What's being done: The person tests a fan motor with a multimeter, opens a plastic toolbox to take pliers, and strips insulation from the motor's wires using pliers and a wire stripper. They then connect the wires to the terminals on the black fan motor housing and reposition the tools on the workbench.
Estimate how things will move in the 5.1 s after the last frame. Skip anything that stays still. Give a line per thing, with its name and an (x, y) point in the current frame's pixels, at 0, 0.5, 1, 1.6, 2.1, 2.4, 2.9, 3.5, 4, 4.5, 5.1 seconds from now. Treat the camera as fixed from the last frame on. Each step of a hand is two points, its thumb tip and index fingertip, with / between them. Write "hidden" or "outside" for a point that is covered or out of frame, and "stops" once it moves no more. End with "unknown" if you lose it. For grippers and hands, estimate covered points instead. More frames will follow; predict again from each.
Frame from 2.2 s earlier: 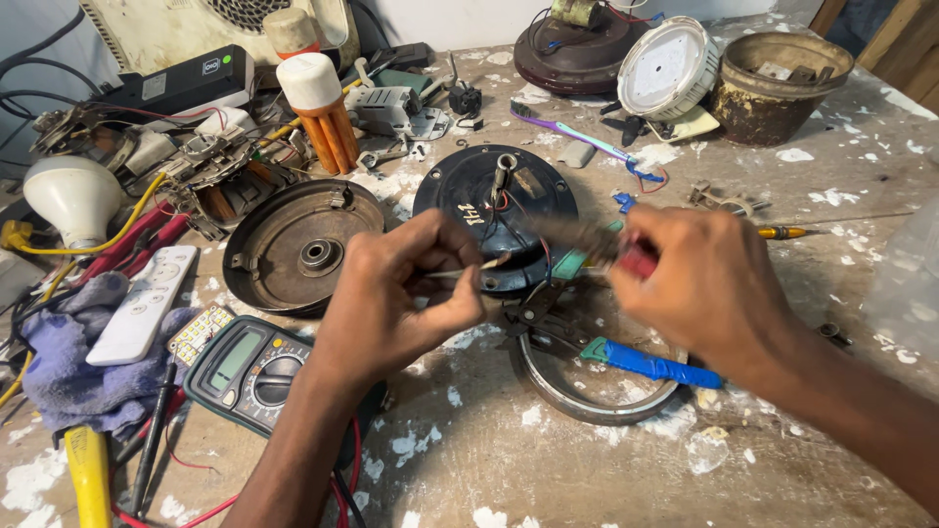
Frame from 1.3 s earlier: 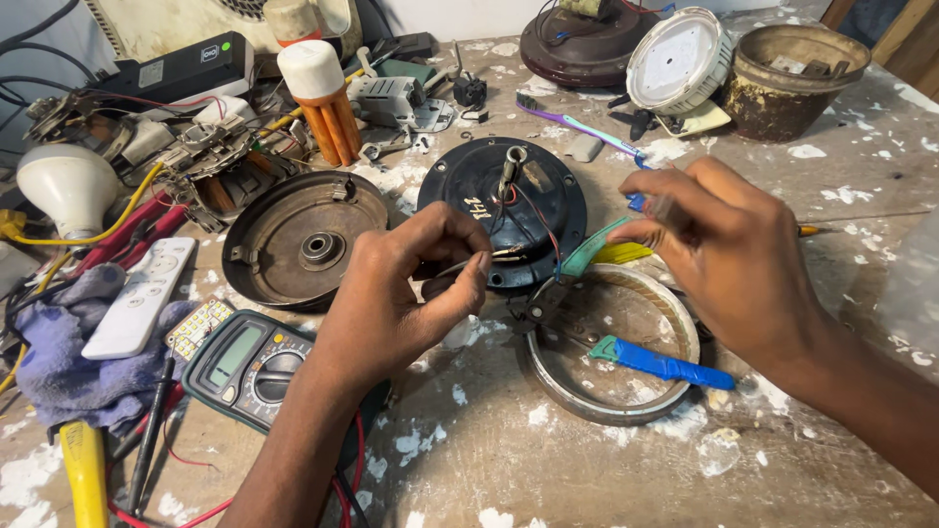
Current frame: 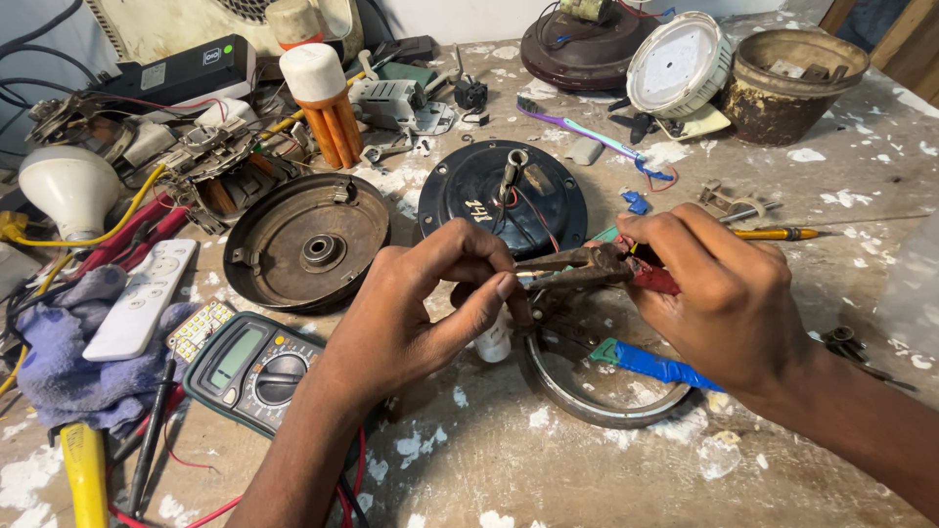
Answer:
red-handled pliers: (616, 265) (607, 278) (603, 286) (601, 288) (591, 297) (593, 301) (593, 286) (600, 288) (608, 282) (609, 285) (592, 274)
white cylindrical capacitor with wire leads: (491, 339) (505, 352) (507, 356) (483, 359) (445, 374) (453, 373) (465, 378) (465, 381) (469, 382) (450, 331) (451, 368)
left hand: (507, 287)/(500, 280) (515, 299)/(511, 281) (517, 304)/(519, 283) (515, 301)/(512, 277) (503, 305)/(508, 289) (508, 305)/(507, 292) (520, 316)/(521, 295) (524, 315)/(531, 294) (521, 320)/(542, 295) (510, 333)/(529, 313) (512, 289)/(504, 294)
right hand: (637, 280)/(630, 227) (601, 285)/(634, 244) (600, 287)/(626, 248) (609, 307)/(617, 260) (594, 320)/(595, 284) (592, 327)/(585, 293) (608, 297)/(589, 212) (581, 302)/(577, 244) (600, 241)/(596, 179) (638, 271)/(620, 193) (627, 292)/(596, 233)

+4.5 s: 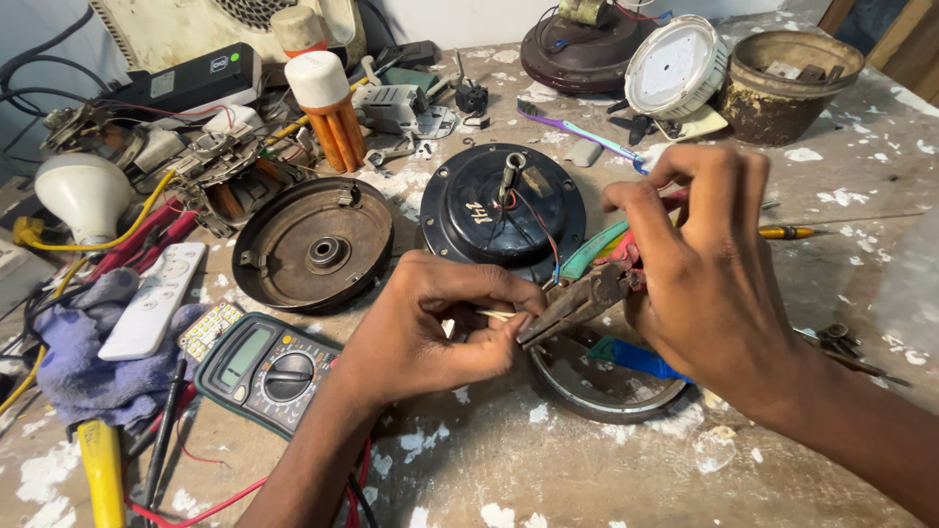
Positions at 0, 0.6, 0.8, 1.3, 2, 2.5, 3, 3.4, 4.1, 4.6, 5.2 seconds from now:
red-handled pliers: (606, 285) (590, 274) (580, 273) (580, 266) (579, 259) (580, 258) (580, 270) (583, 283) (583, 284) (586, 276) (592, 256)
white cylindrical capacitor with wire leads: (452, 330) (453, 366) (446, 361) (443, 348) (440, 342) (443, 334) (445, 334) (446, 341) (443, 300) (441, 269) (446, 272)
left hand: (510, 332)/(529, 312) (512, 289)/(504, 294) (505, 280)/(494, 285) (482, 261)/(486, 257) (475, 262)/(481, 247) (475, 255)/(478, 251) (476, 258)/(477, 254) (481, 262)/(484, 246) (492, 275)/(472, 268) (476, 262)/(460, 262) (485, 270)/(478, 257)
right hand: (634, 271)/(615, 195) (624, 291)/(593, 235) (604, 288)/(589, 253) (571, 296)/(618, 297) (582, 290)/(574, 247) (588, 292)/(589, 254) (564, 297)/(611, 250) (557, 314)/(578, 297) (564, 314)/(599, 303) (570, 310)/(610, 291) (617, 279)/(624, 257)

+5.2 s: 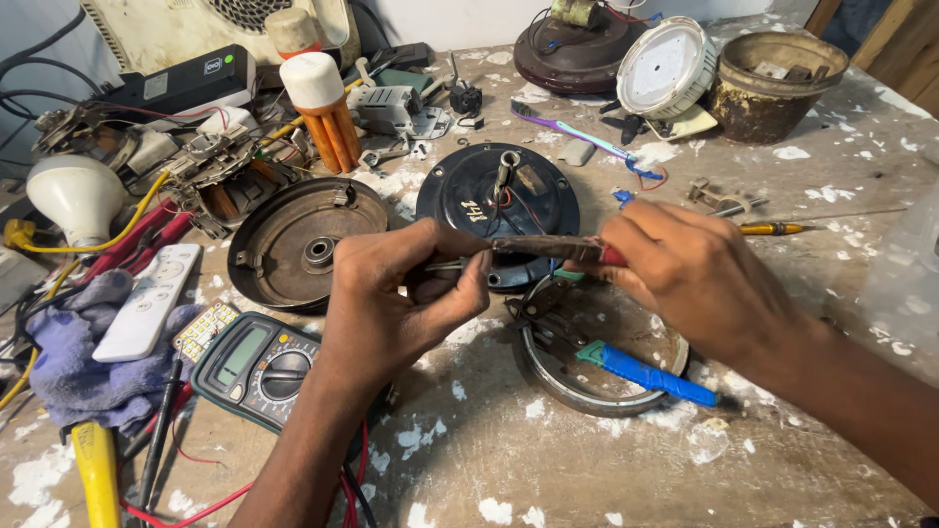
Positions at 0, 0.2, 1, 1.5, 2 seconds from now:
red-handled pliers: (587, 251) (603, 235) (711, 216) stops
white cylindrical capacitor with wire leads: (443, 267) (432, 260) (478, 330) (488, 335) (488, 329)
wire stripper with green and blue-taped handles: (590, 352) (590, 352) (590, 352) (590, 352) (630, 360)
left hand: (482, 264)/(475, 252) (470, 253)/(468, 247) (481, 266)/(488, 265) (497, 287)/(500, 280) (493, 279)/(507, 286)
right hand: (612, 274)/(619, 252) (617, 251)/(632, 238) (736, 238)/(761, 222) (630, 413)/(666, 364) (691, 389)/(683, 379)

